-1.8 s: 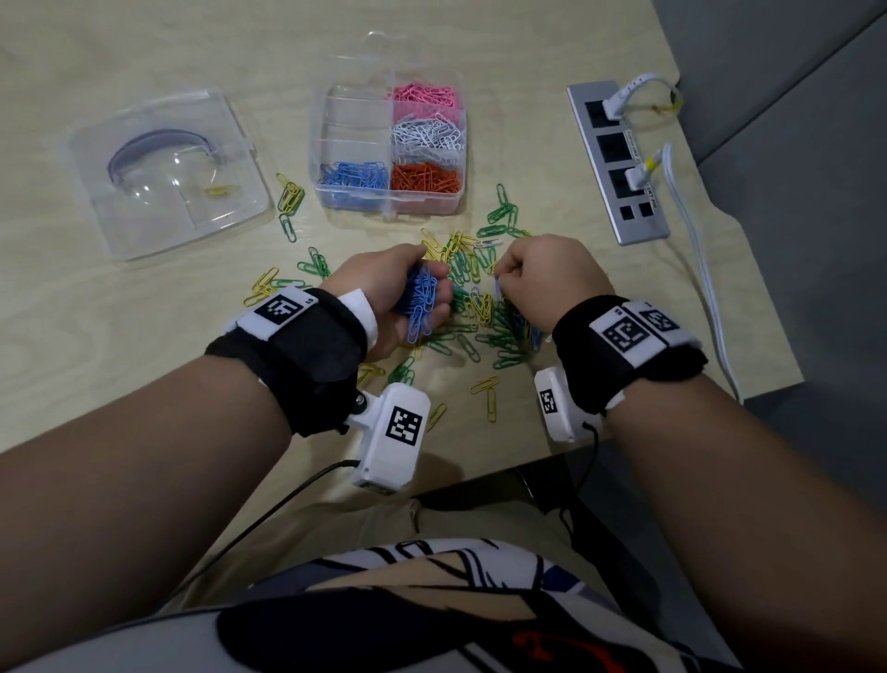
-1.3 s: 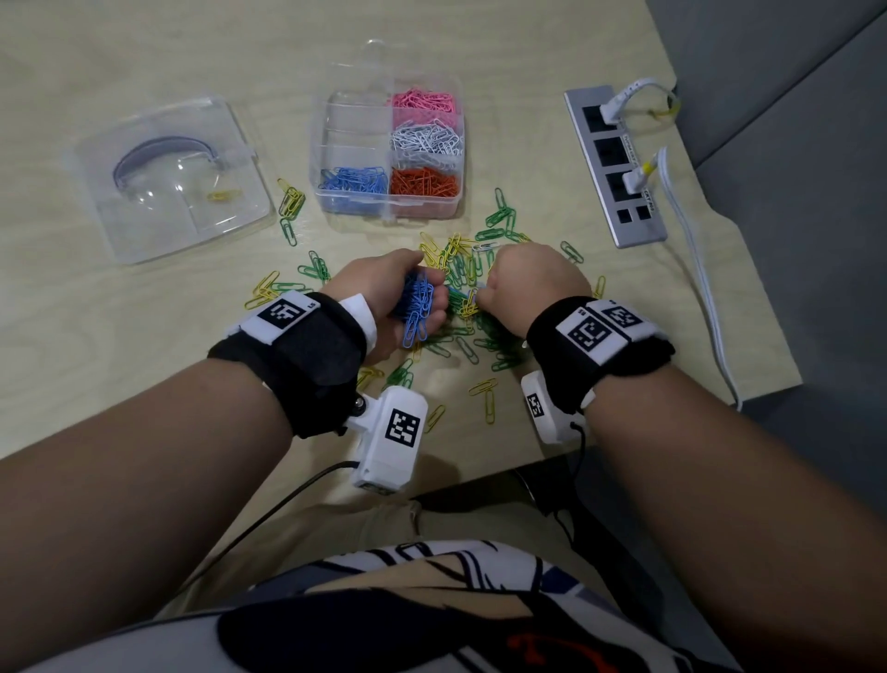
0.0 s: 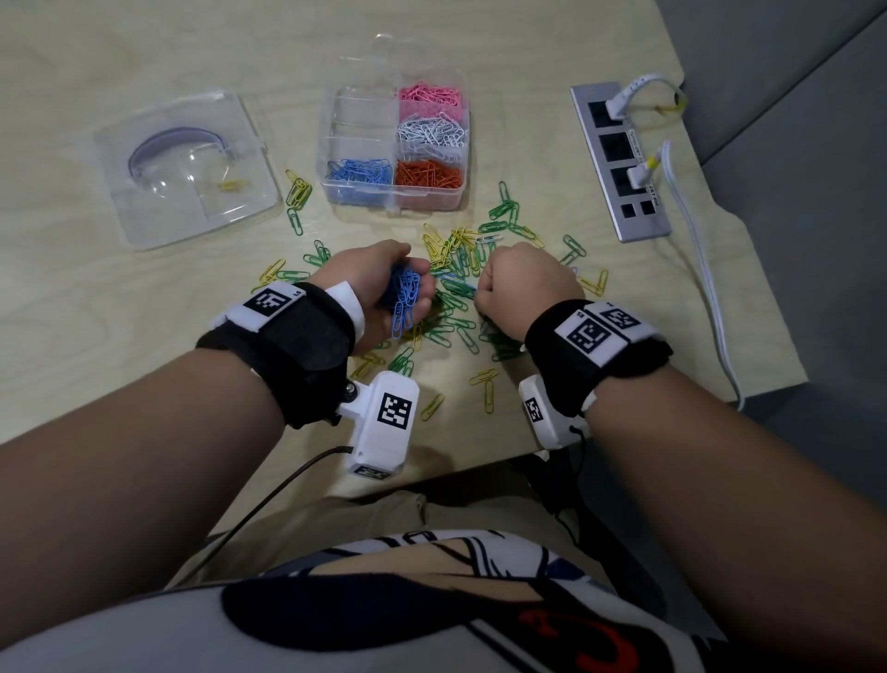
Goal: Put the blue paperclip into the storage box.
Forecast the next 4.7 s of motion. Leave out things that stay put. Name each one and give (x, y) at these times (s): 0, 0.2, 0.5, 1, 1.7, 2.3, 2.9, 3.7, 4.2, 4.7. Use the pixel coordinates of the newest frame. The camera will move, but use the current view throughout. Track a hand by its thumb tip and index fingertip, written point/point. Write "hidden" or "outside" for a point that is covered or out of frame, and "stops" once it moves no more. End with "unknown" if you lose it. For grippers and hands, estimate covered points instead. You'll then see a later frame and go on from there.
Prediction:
large bunch of blue paperclips: (403, 296) (401, 295) (412, 297) (383, 294) (380, 283) (427, 297) (435, 297) (433, 292) (441, 293) (421, 289)
left hand: (406, 245)/(427, 268) (403, 246)/(423, 267) (414, 247)/(438, 270) (383, 248)/(404, 267) (380, 238)/(401, 257) (432, 252)/(451, 273) (440, 252)/(460, 273) (433, 249)/(457, 267) (441, 244)/(463, 268) (407, 235)/(450, 263)
right hand: (483, 283)/(487, 286) (496, 275)/(496, 277) (452, 267)/(453, 261) (445, 268)/(452, 270) (449, 271)/(452, 268) (558, 252)/(559, 269) (564, 247)/(564, 257) (544, 276)/(559, 288) (464, 268)/(469, 280) (509, 244)/(528, 256)

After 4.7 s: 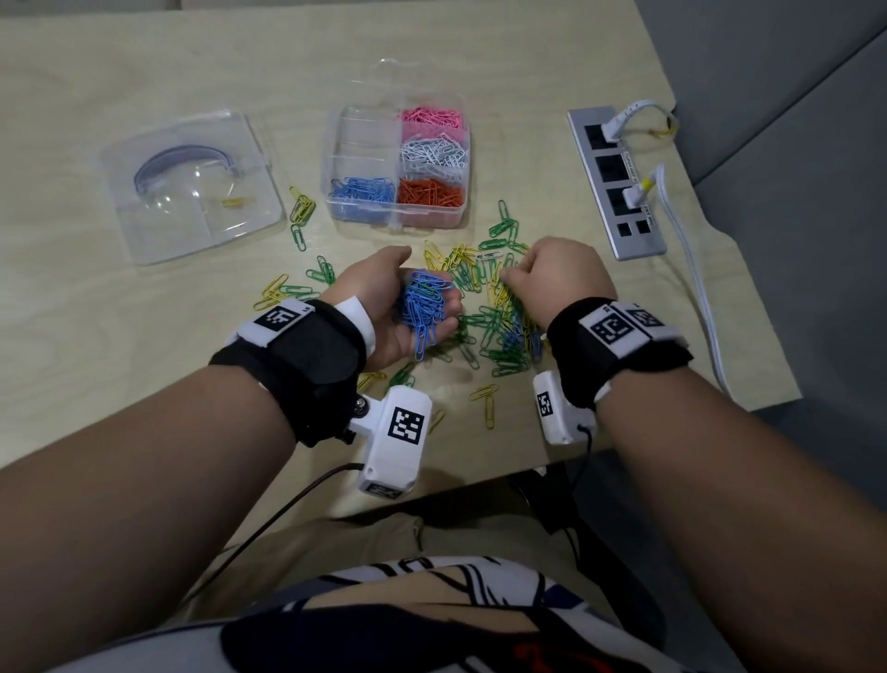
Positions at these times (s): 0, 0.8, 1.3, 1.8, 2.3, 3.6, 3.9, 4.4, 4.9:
large bunch of blue paperclips: (423, 305) (422, 303) (420, 306) (422, 309) (419, 298) (423, 301) (443, 316) (495, 341) (456, 330)
left hand: (409, 252)/(452, 280) (400, 233)/(455, 277) (397, 238)/(453, 280) (402, 239)/(459, 282) (410, 249)/(446, 274) (424, 248)/(447, 275) (443, 263)/(466, 290) (494, 292)/(524, 321) (449, 288)/(473, 307)
right hand: (509, 262)/(527, 273) (529, 252)/(528, 274) (483, 263)/(482, 261) (434, 278)/(429, 281) (441, 264)/(429, 266) (525, 337)/(566, 354) (577, 319)/(566, 321) (573, 309)/(561, 297) (562, 297)/(555, 300)

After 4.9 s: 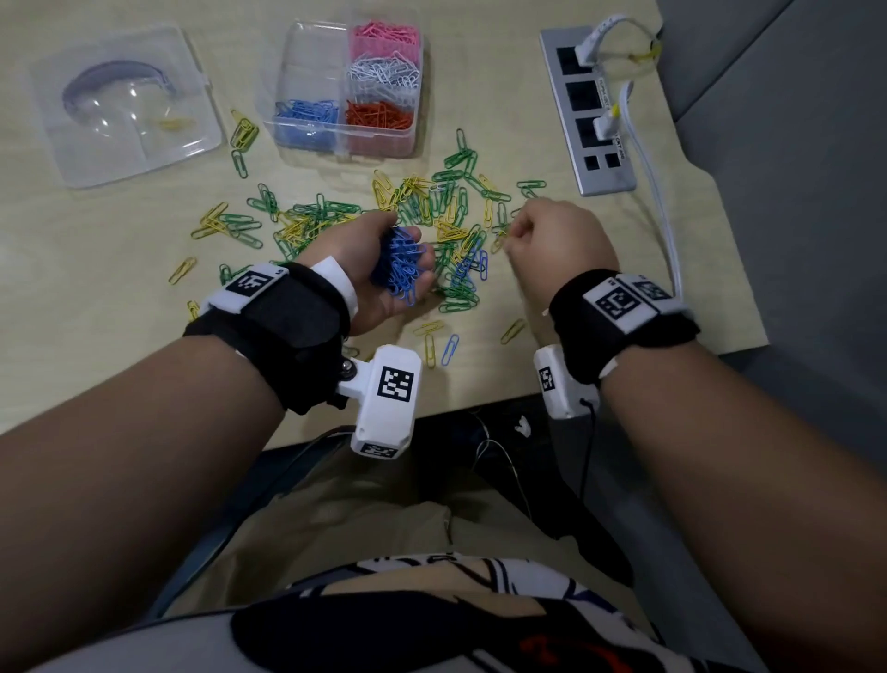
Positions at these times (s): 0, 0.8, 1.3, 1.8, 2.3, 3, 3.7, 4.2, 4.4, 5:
large bunch of blue paperclips: (399, 262) (338, 194) (267, 39) (310, 111) stops
left hand: (392, 216)/(413, 235) (329, 153)/(341, 158) (245, 9)/(259, 8) (292, 19)/(334, 56) (329, 69)/outside (419, 211)/(431, 208) (443, 216)/(449, 226) (418, 215)/(424, 209) (421, 221)/(423, 221) (436, 219)/(455, 243)
right hand: (516, 231)/(510, 235) (459, 211)/(461, 191) (392, 213)/(387, 178) (421, 194)/(419, 179) (513, 191)/(502, 187) (495, 243)/(490, 248) (498, 229)/(488, 227) (495, 249)/(490, 229) (489, 255)/(485, 248) (498, 219)/(485, 222)

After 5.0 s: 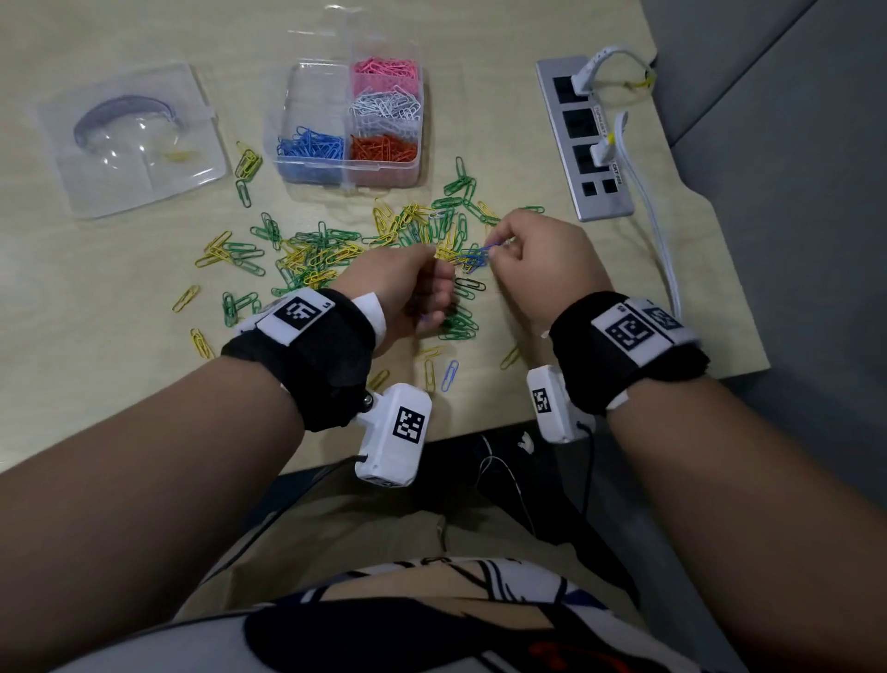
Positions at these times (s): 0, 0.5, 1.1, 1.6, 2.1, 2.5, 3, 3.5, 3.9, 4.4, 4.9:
small bunch of blue paperclips: (414, 301) (404, 290) (394, 284) (390, 288) (419, 288) (421, 299) (425, 302) (419, 309) (445, 292) (421, 296) (430, 294)
left hand: (435, 247)/(454, 271) (436, 237)/(440, 260) (427, 246)/(424, 252) (413, 236)/(425, 254) (447, 244)/(452, 261) (449, 260)/(455, 276) (453, 265)/(463, 279) (449, 267)/(459, 282) (458, 234)/(477, 266) (439, 254)/(455, 274) (442, 236)/(467, 268)
right hand: (497, 246)/(484, 249) (431, 247)/(428, 239) (501, 233)/(481, 230) (467, 244)/(453, 244) (551, 231)/(535, 233) (529, 264)/(524, 262) (555, 242)/(532, 241) (528, 250)/(526, 255) (471, 238)/(473, 253) (550, 231)/(543, 238) (476, 249)/(479, 257)

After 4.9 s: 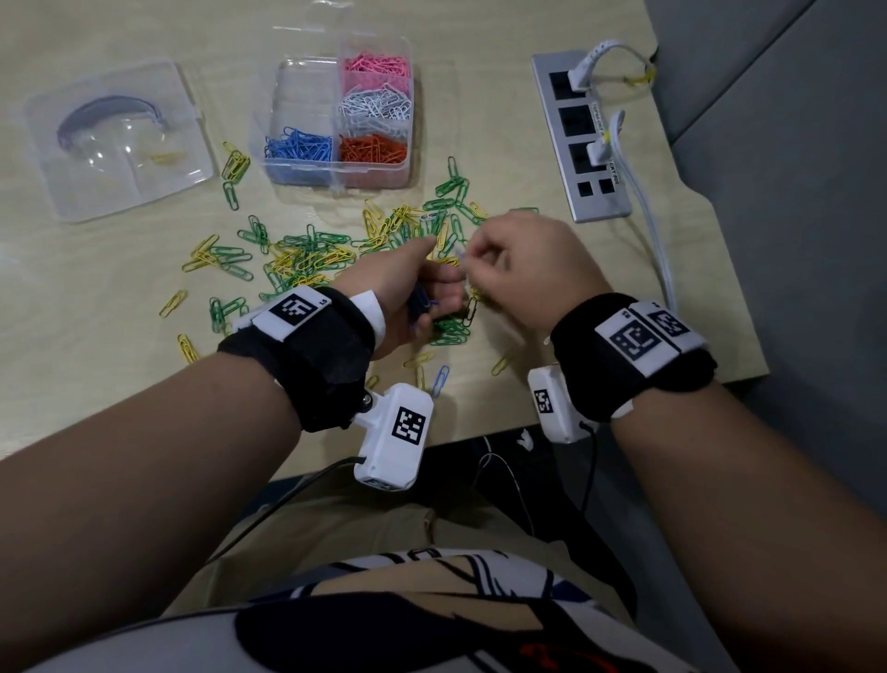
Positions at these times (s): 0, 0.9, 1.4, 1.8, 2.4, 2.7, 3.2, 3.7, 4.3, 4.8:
small bunch of blue paperclips: (420, 300) (389, 302) (384, 319) (380, 320) (380, 329) (390, 337) (344, 339) (272, 303) (121, 223) hidden
left hand: (432, 240)/(457, 273) (406, 249)/(411, 282) (403, 267)/(406, 294) (400, 270)/(402, 294) (398, 276)/(405, 303) (408, 289)/(419, 317) (356, 291)/(371, 319) (294, 259)/(280, 278) (145, 174)/(123, 195) (244, 25)/(247, 77)
right hand: (466, 255)/(469, 262) (473, 255)/(472, 255) (477, 268)/(477, 269) (476, 269)/(478, 268) (464, 283)/(473, 285) (399, 333)/(401, 339) (446, 369)/(454, 374) (431, 282)/(424, 292) (338, 230)/(333, 202) (333, 229)/(332, 173)

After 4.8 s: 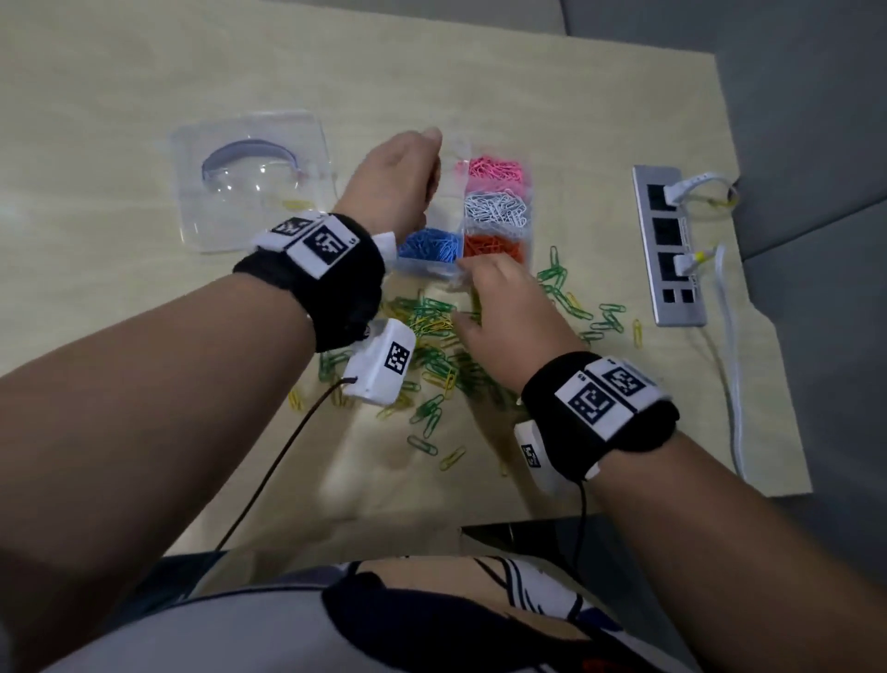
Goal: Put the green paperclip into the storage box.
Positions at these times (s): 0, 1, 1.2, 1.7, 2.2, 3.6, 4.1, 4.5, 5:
bunch of green paperclips: hidden hidden hidden hidden hidden hidden (422, 358) (442, 377) (464, 375)
left hand: (437, 131)/(431, 176) (462, 257)/(443, 246) (481, 265)/(451, 251) (467, 258)/(447, 245) (444, 241)/(433, 234) (476, 317)/(478, 353) (451, 310)/(462, 347) (471, 326)/(479, 369) (504, 340)/(499, 357)
right hand: (456, 306)/(461, 253) (569, 314)/(563, 312) (555, 288)/(541, 287) (534, 289)/(535, 286) (542, 208)/(533, 200) (504, 351)/(509, 343) (483, 412)/(492, 348) (502, 363)/(494, 362) (527, 423)/(518, 372)

